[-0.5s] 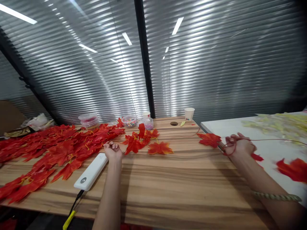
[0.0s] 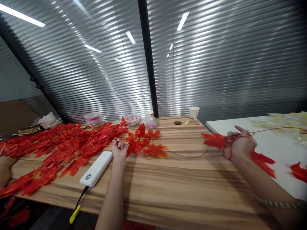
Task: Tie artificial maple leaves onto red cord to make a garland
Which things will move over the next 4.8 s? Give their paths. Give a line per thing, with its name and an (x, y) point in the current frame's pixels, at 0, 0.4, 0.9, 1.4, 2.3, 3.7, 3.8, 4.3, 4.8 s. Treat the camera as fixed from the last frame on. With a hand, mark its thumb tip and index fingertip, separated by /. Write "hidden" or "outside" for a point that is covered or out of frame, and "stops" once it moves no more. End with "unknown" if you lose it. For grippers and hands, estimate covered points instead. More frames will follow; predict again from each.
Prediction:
red cord: (192, 157) (186, 160) (197, 161) (189, 170) (189, 167) (181, 171) (181, 171) (183, 172) (185, 178)
red maple leaf sprig: hidden hidden hidden hidden hidden hidden (93, 145) (88, 116) (171, 137)
left hand: (116, 139)/(116, 140) (120, 135)/(122, 135) (149, 135)/(150, 138) (168, 146)/(168, 149) (166, 143)/(168, 150) (94, 144)/(93, 144) (94, 144)/(93, 145) (94, 119)/(91, 119) (167, 135)/(165, 138)
right hand: (245, 130)/(234, 127) (199, 138)/(197, 131) (174, 161)/(167, 152) (165, 166)/(167, 173) (173, 155)/(168, 153) (171, 158)/(168, 160) (171, 159)/(168, 160) (171, 159)/(168, 161) (175, 154)/(172, 156)

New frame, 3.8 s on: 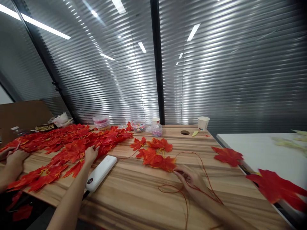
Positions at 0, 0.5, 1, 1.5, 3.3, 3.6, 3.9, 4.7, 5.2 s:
red cord: (187, 187) (189, 189) (191, 197) (190, 204) (197, 214) stops
red maple leaf sprig: (98, 147) (97, 119) (177, 149) (183, 156) (193, 164) stops
left hand: (99, 147)/(98, 148) (102, 122)/(99, 122) (173, 146)/(171, 149) (180, 159)/(177, 156) (183, 164)/(183, 159) stops
right hand: (176, 172)/(173, 173) (176, 172)/(173, 174) (181, 167)/(177, 169) (183, 163)/(178, 164) (189, 163)/(180, 160) stops

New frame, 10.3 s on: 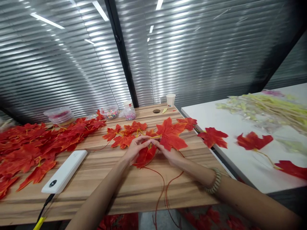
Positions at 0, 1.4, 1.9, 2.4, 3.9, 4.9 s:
red maple leaf sprig: (158, 140) (129, 129) (134, 132) stops
left hand: (150, 142)/(151, 139) (122, 128)/(124, 129) (129, 129)/(129, 128) unknown

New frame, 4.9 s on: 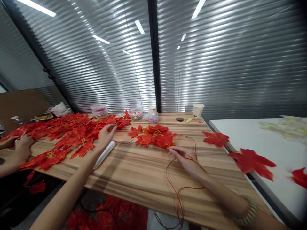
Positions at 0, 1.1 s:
left hand: (116, 128)/(116, 127) (85, 121)/(85, 120)

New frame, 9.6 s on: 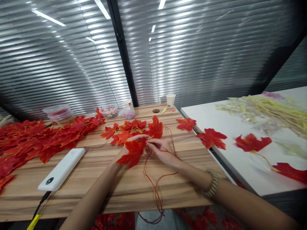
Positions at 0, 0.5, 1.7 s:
left hand: (143, 139)/(144, 127) (144, 143)/(149, 134) (146, 144)/(152, 135)

